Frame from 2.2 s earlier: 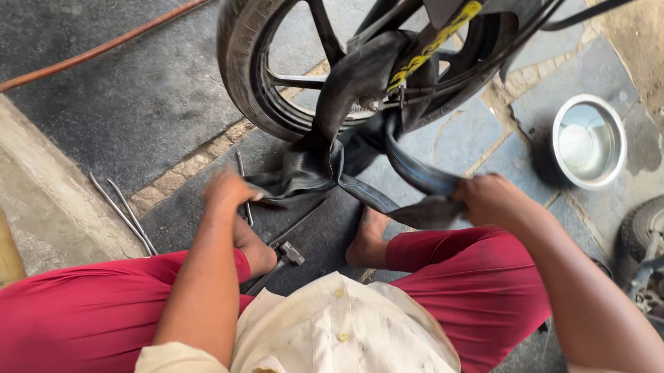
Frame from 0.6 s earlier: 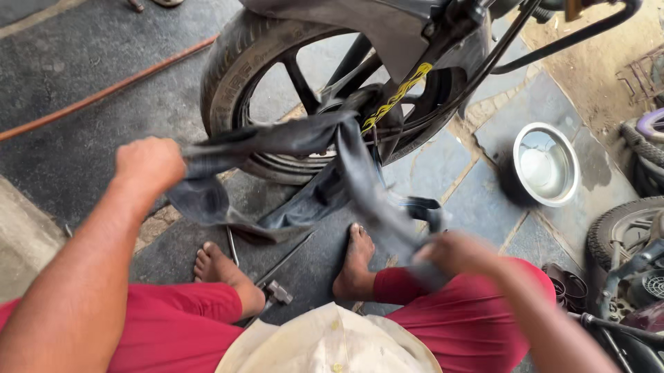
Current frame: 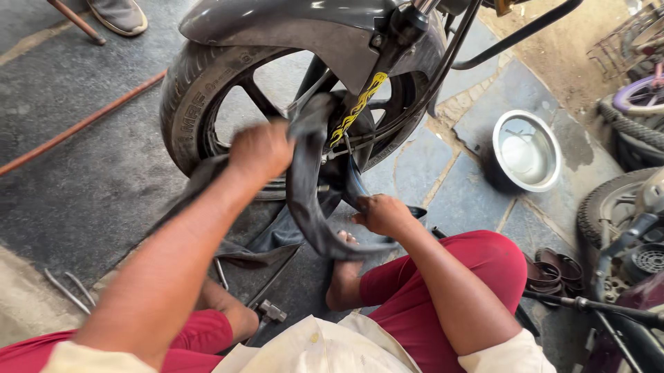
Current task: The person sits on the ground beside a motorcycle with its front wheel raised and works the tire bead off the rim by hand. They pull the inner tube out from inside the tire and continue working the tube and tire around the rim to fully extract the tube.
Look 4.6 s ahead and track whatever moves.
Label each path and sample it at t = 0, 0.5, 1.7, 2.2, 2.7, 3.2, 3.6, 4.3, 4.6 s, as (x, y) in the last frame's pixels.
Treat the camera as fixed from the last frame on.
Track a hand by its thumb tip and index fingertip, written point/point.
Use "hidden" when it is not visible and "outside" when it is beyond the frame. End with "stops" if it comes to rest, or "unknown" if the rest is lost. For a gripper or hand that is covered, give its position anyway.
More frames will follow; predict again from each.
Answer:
black rubber inner tube: (303, 184) (251, 171) (267, 178) (281, 186) (351, 187) (311, 184) (309, 190) (324, 188) (327, 178)
left hand: (302, 134)/(285, 132) (151, 131)/(131, 132) (164, 150)/(166, 128) (264, 105)/(253, 98) (325, 131)/(326, 117) (355, 228)/(346, 226) (333, 217)/(335, 210) (314, 208)/(322, 201) (261, 218)/(266, 211)
right hand: (352, 217)/(359, 203) (335, 207)/(342, 190) (335, 194)/(335, 192) (359, 152)/(365, 147) (423, 198)/(425, 195) (365, 209)/(368, 212) (367, 204)/(367, 216) (439, 191)/(434, 187) (506, 155)/(504, 155)

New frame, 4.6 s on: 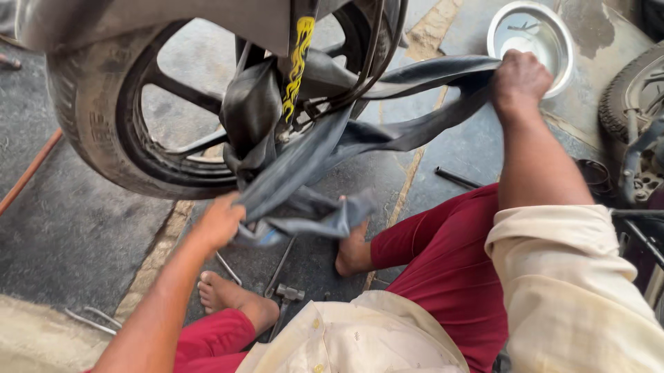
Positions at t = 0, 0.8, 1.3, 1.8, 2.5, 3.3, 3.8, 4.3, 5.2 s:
black rubber inner tube: (306, 150) (307, 150) (305, 142) (310, 134) (300, 130) (313, 146) (260, 147) (288, 151) (318, 133)
left hand: (247, 211)/(253, 201) (323, 210)/(322, 206) (341, 168)/(324, 144) (319, 71)/(317, 97) (340, 114)/(323, 102) (279, 157)/(250, 141) (60, 200)/(55, 222) (221, 203)/(202, 205) (290, 212)/(280, 216)
right hand: (504, 68)/(502, 69) (391, 1)/outside (400, 6)/(401, 16) (402, 7)/(407, 15) (400, 46)/(404, 47) (353, 130)/(363, 122) (355, 210)/(338, 182) (483, 94)/(487, 61) (459, 103)/(459, 91)

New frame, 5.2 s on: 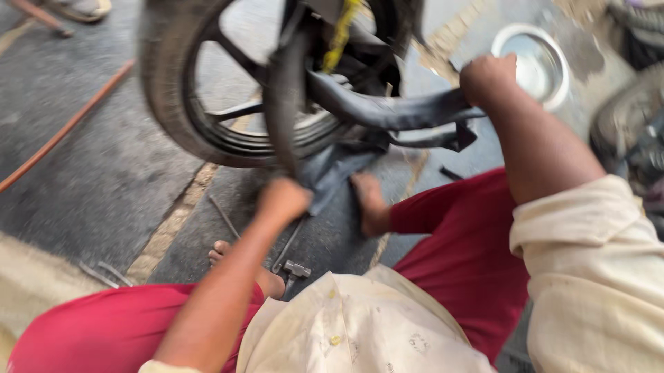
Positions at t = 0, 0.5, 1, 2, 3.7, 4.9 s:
motorcycle front wheel with black tire: (278, 67) (281, 67) (279, 70) (277, 83) (269, 66) (286, 85)
left hand: (304, 189)/(294, 193) (374, 239)/(371, 231) (204, 151)/(207, 127) (254, 181)/(229, 162) (272, 154)/(267, 146) (247, 181)/(212, 173)
right hand: (466, 101)/(466, 92) (281, 175)/(274, 153) (282, 167)/(275, 145) (269, 195)/(260, 177) (264, 151)/(267, 152) (228, 187)/(229, 170)

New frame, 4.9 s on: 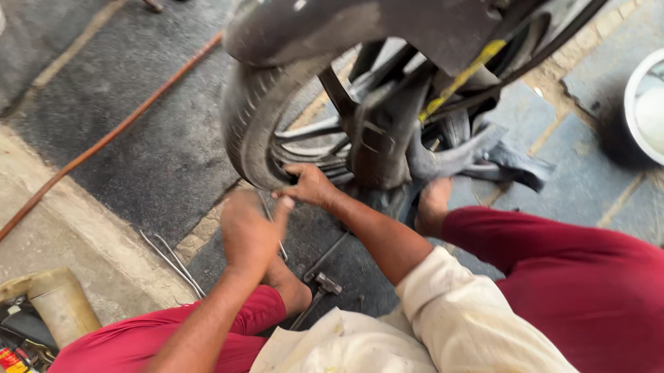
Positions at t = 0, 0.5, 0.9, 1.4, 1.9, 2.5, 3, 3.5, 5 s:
left hand: (296, 204)/(263, 189) (273, 162)/(214, 153) (278, 179)/(214, 168) (277, 178)/(217, 166) (278, 177)/(223, 161) (281, 174)/(222, 164) (314, 161)/(301, 145) (298, 175)/(271, 162) (314, 204)/(280, 180)
right hand: (278, 194)/(281, 173) (321, 200)/(320, 187) (268, 204)/(261, 172) (274, 202)/(269, 174) (337, 193)/(341, 180) (299, 201)/(295, 186) (275, 183)/(275, 167) (326, 200)/(329, 185) (299, 204)/(298, 190)

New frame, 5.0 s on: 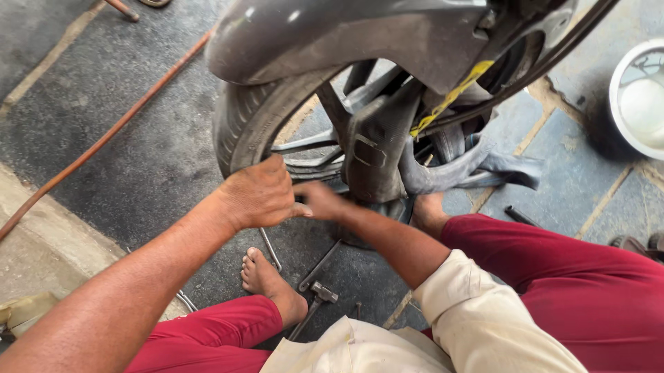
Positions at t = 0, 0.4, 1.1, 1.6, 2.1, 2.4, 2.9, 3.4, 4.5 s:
motorcycle front wheel with black tire: (353, 119) (353, 117) (349, 118) (336, 124) (342, 122) (343, 119) (346, 120) (355, 135) (355, 132)
left hand: (304, 215)/(268, 192) (297, 194)/(274, 177) (324, 210)/(295, 191) (332, 220)/(292, 199) (301, 196)/(296, 179) (298, 212)/(297, 189) (310, 205)/(293, 200) (312, 238)/(281, 221) (306, 226)/(276, 208)
right hand: (289, 213)/(288, 199) (299, 214)/(295, 198) (290, 206)/(284, 177) (280, 215)/(275, 195) (293, 202)/(291, 190) (297, 205)/(296, 193) (339, 206)/(341, 198) (284, 223)/(276, 209) (342, 205)/(344, 200)

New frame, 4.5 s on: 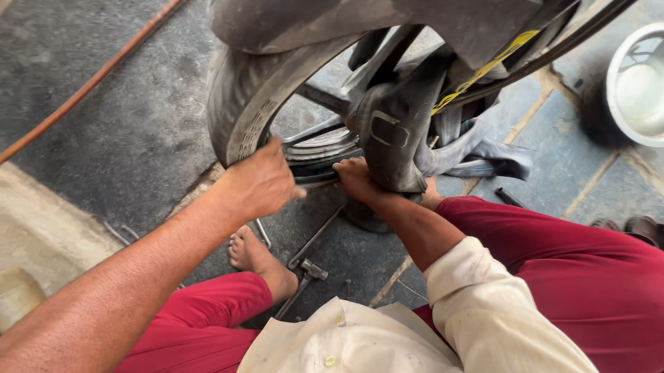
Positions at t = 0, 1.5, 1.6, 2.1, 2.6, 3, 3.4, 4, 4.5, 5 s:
black rubber inner tube: (417, 147) (417, 147) (417, 147) (417, 147) (410, 148) (408, 142) (414, 143) (389, 139) (392, 136) (408, 125)
left hand: (300, 199)/(269, 180) (295, 179)/(273, 171) (292, 173)/(274, 170) (278, 157)/(259, 158) (292, 192)/(275, 187) (358, 206)/(312, 123) (325, 112)/(307, 110) (267, 149)/(235, 153) (259, 155)/(245, 154) (258, 165)/(247, 150)
right hand: (334, 181)/(337, 176) (314, 191)/(317, 171) (332, 181)/(337, 171) (315, 184)/(320, 168) (380, 200)/(404, 173) (314, 218)/(316, 204) (315, 209)/(317, 176) (381, 171)/(390, 174) (390, 158)/(385, 162) (464, 116)/(455, 112)

